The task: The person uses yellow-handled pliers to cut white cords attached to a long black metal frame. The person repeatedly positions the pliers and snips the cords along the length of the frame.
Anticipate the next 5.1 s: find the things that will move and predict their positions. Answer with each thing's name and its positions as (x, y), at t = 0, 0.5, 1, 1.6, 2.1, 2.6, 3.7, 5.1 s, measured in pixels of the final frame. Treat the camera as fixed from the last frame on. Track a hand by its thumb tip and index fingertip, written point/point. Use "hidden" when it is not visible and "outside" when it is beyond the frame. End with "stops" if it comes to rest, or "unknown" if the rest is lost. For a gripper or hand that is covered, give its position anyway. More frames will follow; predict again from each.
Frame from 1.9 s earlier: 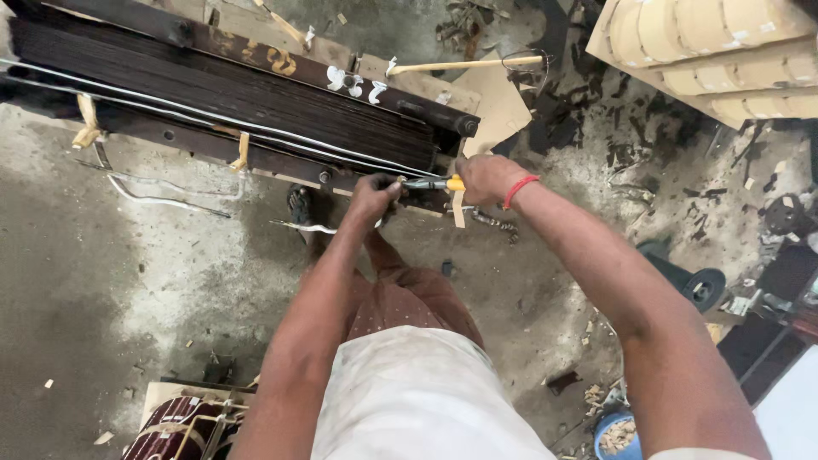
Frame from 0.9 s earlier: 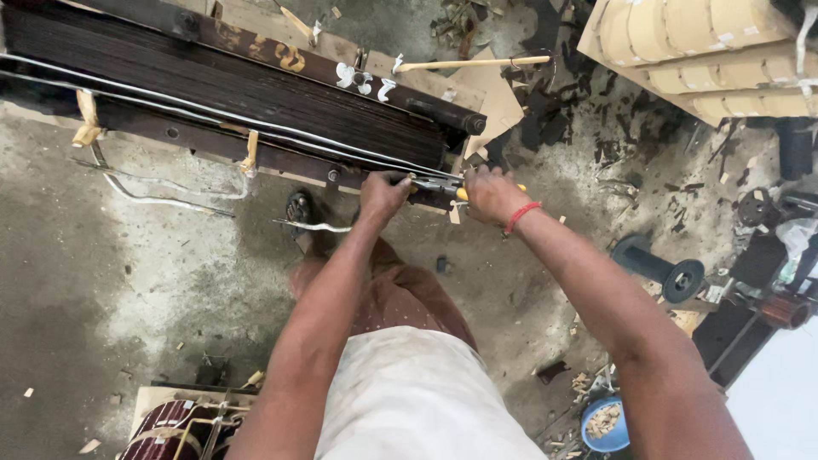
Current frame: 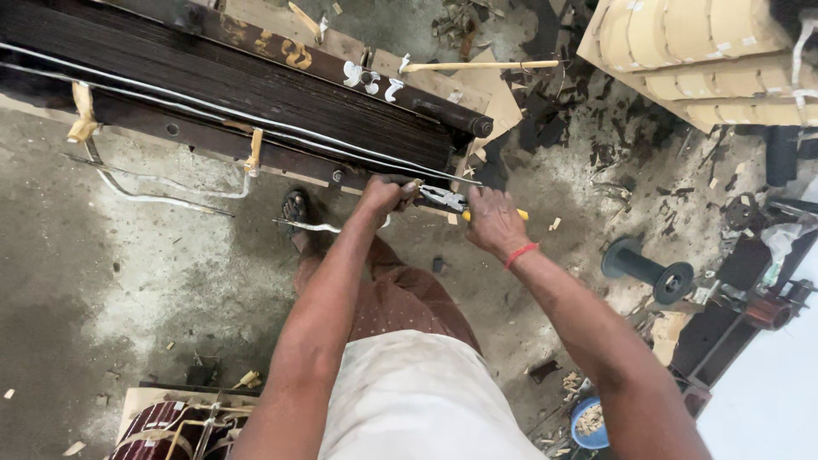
yellow-handled pliers: (463, 207) (460, 171) (453, 162) (437, 227) (437, 269) (440, 325) hidden outside
left hand: (415, 180)/(419, 183) (413, 183)/(419, 178) (413, 183)/(418, 180) (410, 193)/(411, 189) (386, 220)/(386, 219) (456, 300)/(448, 309) (712, 182)/(703, 179) outside
right hand: (471, 226)/(474, 197) (476, 167)/(474, 159) (459, 158)/(460, 148) (456, 238)/(460, 207) (428, 267)/(458, 277) (428, 363)/(446, 324) (662, 294)/(655, 297) outside

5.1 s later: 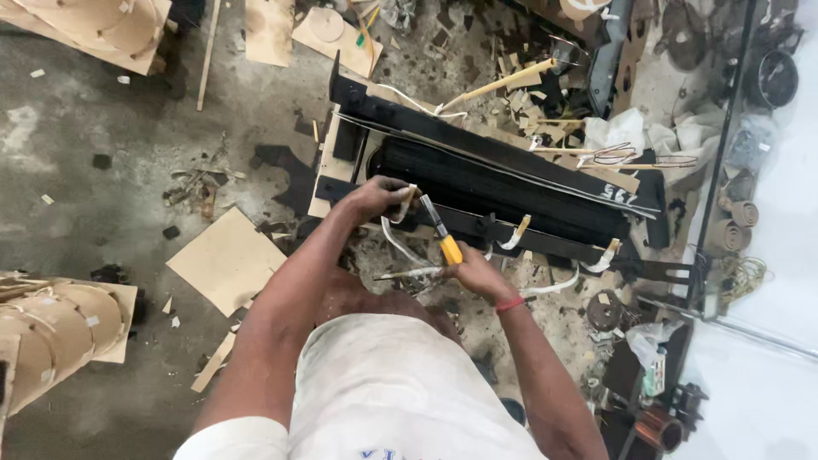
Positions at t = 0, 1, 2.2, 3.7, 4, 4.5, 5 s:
yellow-handled pliers: (444, 238) (457, 218) (459, 211) (453, 275) (441, 265) (428, 247) (433, 239)
left hand: (409, 190)/(415, 195) (411, 192)/(412, 193) (412, 194)/(420, 195) (393, 235)/(391, 236) (417, 245)/(413, 246) (426, 236)/(421, 235) (422, 235)/(425, 234)
right hand: (445, 273)/(454, 250) (477, 242)/(473, 223) (481, 227)/(470, 194) (448, 293)/(445, 294) (431, 284)/(428, 277) (424, 274)/(421, 267) (441, 252)/(458, 225)

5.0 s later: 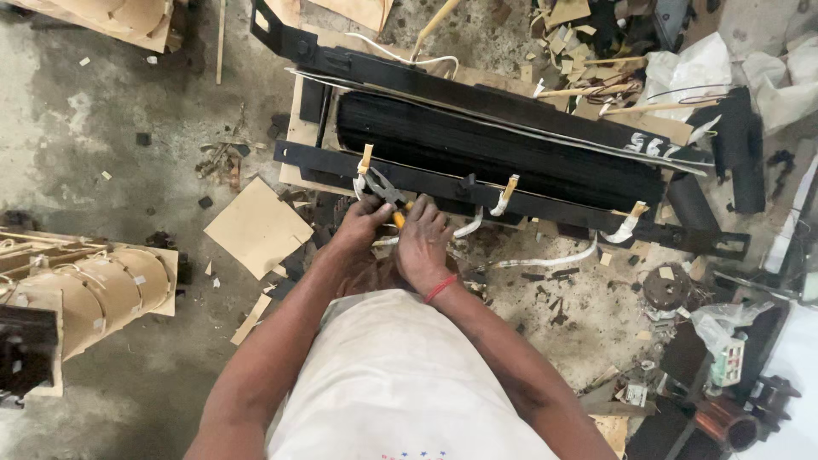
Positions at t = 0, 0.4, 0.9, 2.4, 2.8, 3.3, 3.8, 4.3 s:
yellow-handled pliers: (399, 210) (390, 210) (417, 251) (408, 229) (403, 216) (406, 219) (430, 228) (421, 228)
left hand: (389, 205)/(397, 204) (385, 208)/(395, 198) (418, 218)/(409, 215) (359, 169)/(352, 176) (388, 190)/(394, 203) (372, 187)/(352, 173) (360, 176)/(354, 150) (377, 143)/(379, 152)
right hand: (409, 224)/(427, 194) (397, 235)/(407, 219) (404, 281)/(403, 268) (405, 257)/(403, 243) (404, 248)/(401, 237) (408, 251)/(400, 227) (432, 263)/(421, 248) (418, 262)/(413, 242)

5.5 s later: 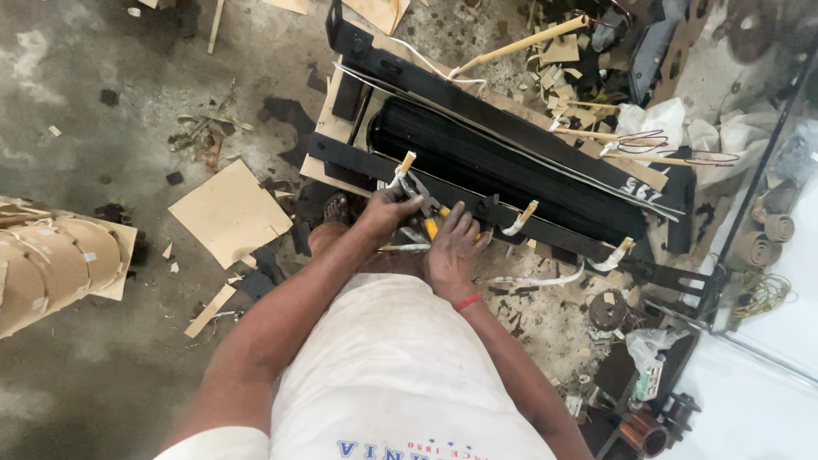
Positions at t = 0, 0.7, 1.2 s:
yellow-handled pliers: (431, 215) (425, 219) (467, 259)
left hand: (420, 198)/(423, 198) (420, 197)/(426, 195) (477, 228)/(482, 248)
right hand: (444, 232)/(464, 202) (425, 242)/(440, 222) (456, 301)/(475, 248)

